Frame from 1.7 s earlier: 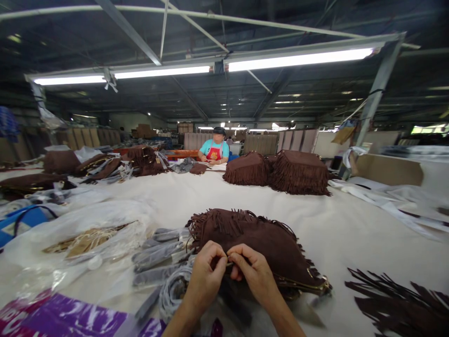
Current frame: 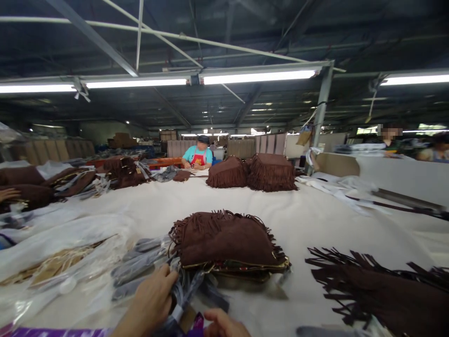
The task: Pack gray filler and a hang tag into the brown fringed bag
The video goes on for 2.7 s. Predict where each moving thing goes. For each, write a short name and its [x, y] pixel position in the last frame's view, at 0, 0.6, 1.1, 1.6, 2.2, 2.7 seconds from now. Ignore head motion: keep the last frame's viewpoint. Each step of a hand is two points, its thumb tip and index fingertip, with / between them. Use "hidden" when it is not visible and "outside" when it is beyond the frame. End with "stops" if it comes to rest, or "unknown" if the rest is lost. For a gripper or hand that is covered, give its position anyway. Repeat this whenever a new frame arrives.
gray coiled filler bundle: [180, 304] [205, 292] [231, 281] hidden hidden hidden
left hand: [161, 294]/[175, 283] [192, 282]/[204, 263] [197, 237]/[201, 242] [200, 251]/[207, 251] [244, 306]/[246, 308] [294, 311]/[284, 280]

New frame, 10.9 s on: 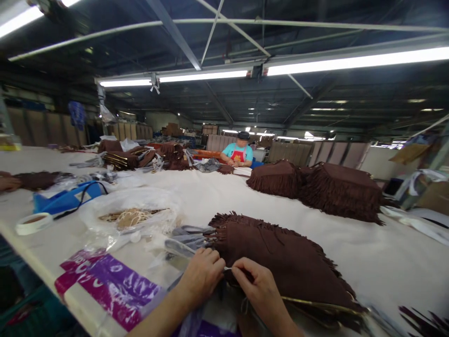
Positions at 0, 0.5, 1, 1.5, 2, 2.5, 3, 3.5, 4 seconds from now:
brown paper hang tag with string: [248, 325] [248, 329] [249, 331] [247, 309] [245, 300] [244, 295] [244, 297] [243, 298] [229, 281]
left hand: [221, 271]/[221, 273] [213, 269]/[222, 271] [212, 271]/[217, 272] [210, 263]/[218, 265] [211, 260]/[224, 258] [220, 246]/[221, 249] [220, 250]/[225, 252] [210, 244]/[213, 250] [220, 235]/[220, 241]
right hand: [234, 267]/[234, 280] [237, 269]/[238, 281] [238, 268]/[238, 280] [235, 258]/[234, 267] [230, 253]/[229, 262] [228, 244]/[227, 254] [228, 244]/[227, 256] [232, 250]/[226, 250] [227, 243]/[226, 252]

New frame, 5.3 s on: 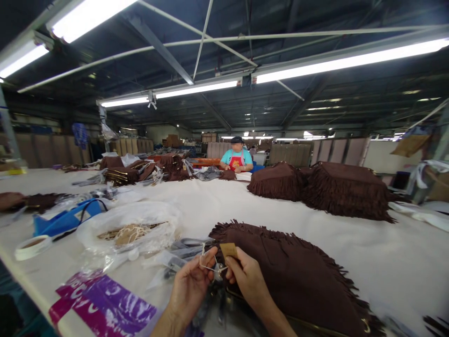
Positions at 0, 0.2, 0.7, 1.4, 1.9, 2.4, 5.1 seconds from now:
brown paper hang tag with string: [229, 253] [211, 267] [164, 307] [184, 305] stops
left hand: [202, 258]/[206, 255] [214, 268]/[216, 271] [153, 299]/[156, 290] [140, 263]/[150, 253] [140, 265]/[152, 252] [141, 264]/[154, 253] outside
right hand: [227, 257]/[226, 266] [223, 274]/[217, 279] [223, 283]/[224, 287] [185, 257]/[183, 264] [169, 244]/[165, 249] [174, 244]/[170, 248] unknown

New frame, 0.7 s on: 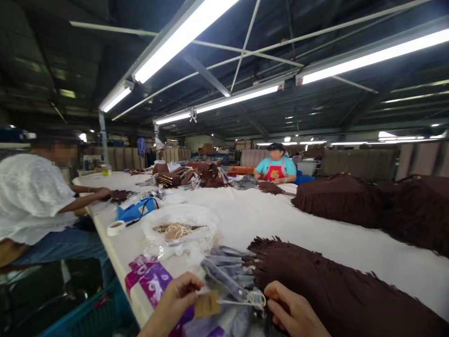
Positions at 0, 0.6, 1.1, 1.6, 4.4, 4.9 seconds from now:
brown paper hang tag with string: [207, 304] [225, 310] stops
left hand: [198, 293]/[200, 285] [184, 256]/[193, 250] [184, 259]/[193, 249] [185, 258]/[195, 251] outside outside
right hand: [267, 301]/[268, 306] [227, 261]/[225, 268] [208, 246]/[204, 250] [213, 247]/[209, 250] unknown

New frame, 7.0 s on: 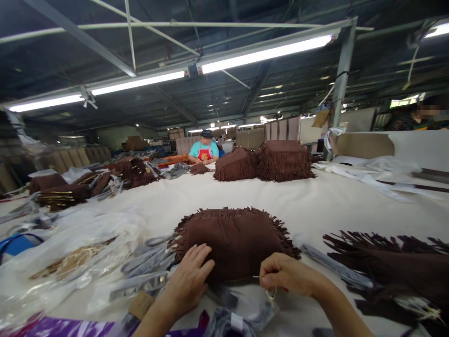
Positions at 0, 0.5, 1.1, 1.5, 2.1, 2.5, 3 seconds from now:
left hand: [200, 283]/[214, 269] [203, 235]/[207, 242] [195, 231]/[196, 238] [192, 235]/[204, 238] [194, 261]/[201, 256] [196, 253]/[205, 252] [196, 253]/[204, 247]
right hand: [267, 283]/[267, 292] [238, 290]/[237, 303] [207, 252]/[209, 261] [210, 252]/[211, 262] [209, 254]/[210, 264] [206, 258]/[210, 267] [207, 254]/[204, 263]

